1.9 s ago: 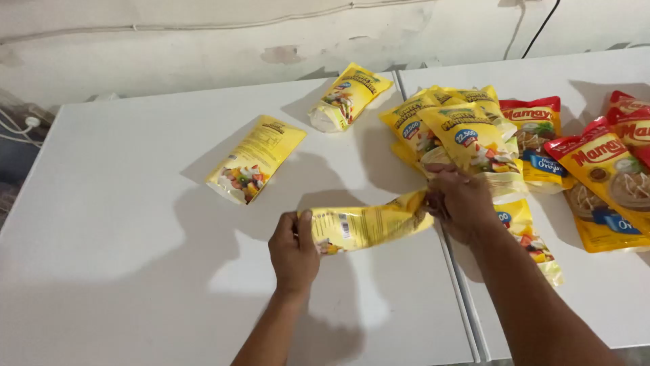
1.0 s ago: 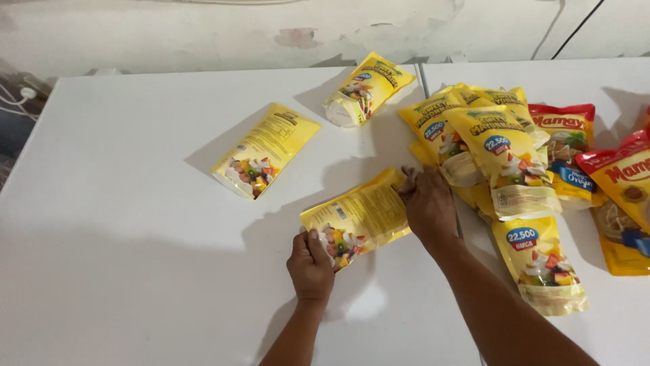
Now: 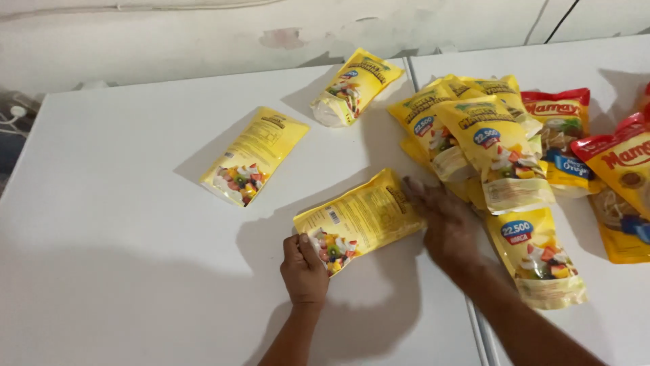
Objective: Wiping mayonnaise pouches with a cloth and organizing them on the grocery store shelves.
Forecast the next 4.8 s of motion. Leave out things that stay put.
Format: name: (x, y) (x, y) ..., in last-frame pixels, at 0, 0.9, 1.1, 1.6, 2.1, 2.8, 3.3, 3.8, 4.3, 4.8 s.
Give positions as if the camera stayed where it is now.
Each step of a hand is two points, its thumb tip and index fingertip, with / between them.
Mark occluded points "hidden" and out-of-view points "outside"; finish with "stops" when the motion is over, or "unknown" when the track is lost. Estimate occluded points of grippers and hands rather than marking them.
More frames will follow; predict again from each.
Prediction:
yellow sweet mayonnaise pouch: (360, 221) (354, 217) (363, 217) (358, 222) (364, 208) (387, 234) (415, 227) (485, 202) outside hidden
yellow sweet mayonnaise pouch: (495, 151) (495, 151) (495, 151) (495, 151) (495, 151) (495, 151) (495, 151) (495, 151) (531, 46) outside
pinkish purple cloth: (414, 189) (420, 190) (314, 243) (435, 204) (413, 261) (435, 282) (435, 282) (435, 282) hidden hidden
left hand: (305, 236)/(309, 240) (304, 233)/(307, 237) (305, 242)/(309, 236) (308, 240)/(287, 241) (366, 233)/(364, 189) (363, 220)/(391, 235) (430, 267)/(424, 245) (506, 247)/(495, 222) outside unknown
right hand: (427, 205)/(409, 187) (417, 220)/(407, 201) (339, 260)/(330, 248) (432, 212)/(434, 212) (411, 251)/(404, 258) (421, 162)/(402, 165) (448, 139)/(432, 138) (503, 105)/(476, 108) outside unknown

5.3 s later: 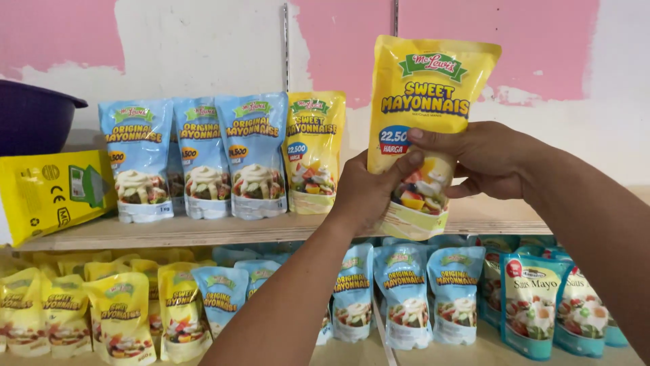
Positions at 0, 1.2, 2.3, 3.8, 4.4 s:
yellow sweet mayonnaise pouch: (425, 137) (364, 144) (354, 150) stops
yellow sweet mayonnaise pouch: (396, 277) (305, 268) hidden hidden hidden
left hand: (416, 156)/(410, 159) (358, 214)/(348, 218) (356, 214)/(348, 218) (356, 214)/(349, 216) (350, 214)/(343, 217)
right hand: (412, 132)/(410, 149) (368, 130)/(369, 133) (361, 162)/(369, 168) (359, 171)/(369, 175) (378, 187)/(383, 187)

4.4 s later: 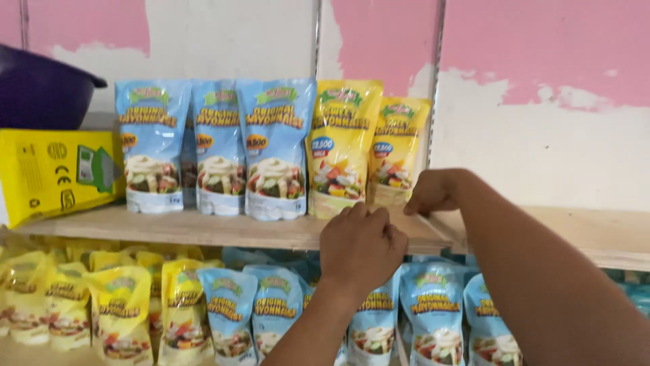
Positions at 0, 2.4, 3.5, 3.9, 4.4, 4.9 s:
left hand: (391, 230)/(382, 233) outside outside outside outside outside
right hand: (418, 199)/(423, 199) outside outside outside outside outside

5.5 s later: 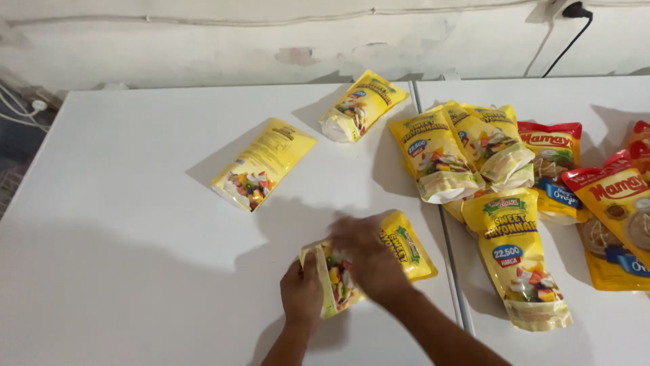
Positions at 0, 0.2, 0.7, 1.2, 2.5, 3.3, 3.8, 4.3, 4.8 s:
yellow sweet mayonnaise pouch: (368, 264) (359, 263) (360, 261) (368, 259) (371, 252) (366, 261) (356, 263) (362, 270) (369, 258)
pinkish purple cloth: (345, 229) (354, 226) (369, 251) (339, 232) (446, 266) (441, 229) (386, 219) (379, 240) (408, 310)
left hand: (310, 264)/(319, 261) (304, 261)/(315, 261) (303, 255)/(315, 254) (322, 267)/(320, 258) (325, 273)/(322, 270) (314, 265)/(322, 273) (306, 265)/(319, 273) (304, 267)/(318, 276) (375, 288)/(376, 231)
right hand: (358, 261)/(341, 246) (366, 256)/(350, 237) (383, 293)/(362, 275) (363, 259)/(342, 249) (442, 218)/(442, 235) (437, 250)/(428, 222) (388, 251)/(377, 238) (399, 274)/(377, 245) (395, 326)/(401, 280)

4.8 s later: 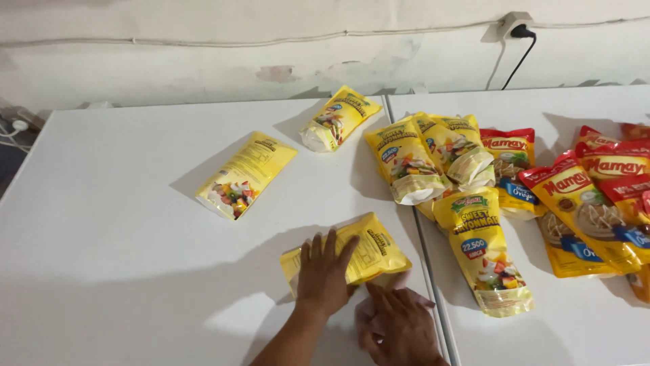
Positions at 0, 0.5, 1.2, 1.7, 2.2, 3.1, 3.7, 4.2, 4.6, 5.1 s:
yellow sweet mayonnaise pouch: (347, 256) (352, 255) (440, 256) (493, 161) outside hidden hidden outside outside hidden
pinkish purple cloth: (384, 303) (389, 321) hidden hidden hidden hidden hidden hidden hidden hidden
left hand: (354, 285)/(353, 231) (342, 243)/(360, 245) (448, 278)/(447, 268) (515, 199)/(497, 161) (594, 17)/outside unknown
right hand: (373, 320)/(378, 276) (408, 239)/(380, 243) (454, 190)/(428, 200) (517, 120)/(479, 135) (508, 47)/(488, 27) unknown

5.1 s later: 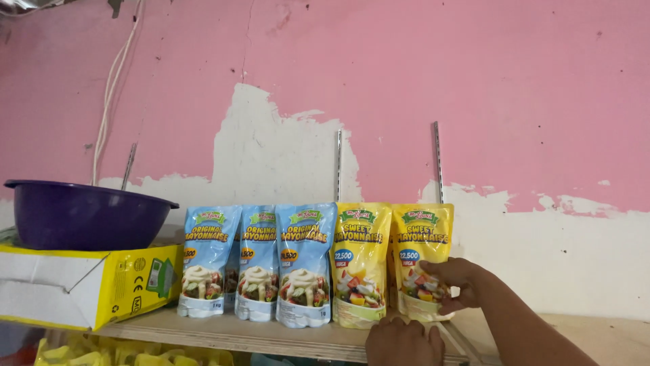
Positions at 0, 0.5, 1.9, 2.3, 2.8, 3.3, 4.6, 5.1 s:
yellow sweet mayonnaise pouch: (422, 261) (417, 260) (417, 259) (416, 259) (417, 260) (414, 257) (412, 289) hidden
right hand: (420, 264)/(424, 278) (411, 261)/(416, 275) (420, 285)/(422, 285) (432, 290)/(428, 286) (408, 295)/(416, 291) (414, 312)/(435, 313) outside unknown

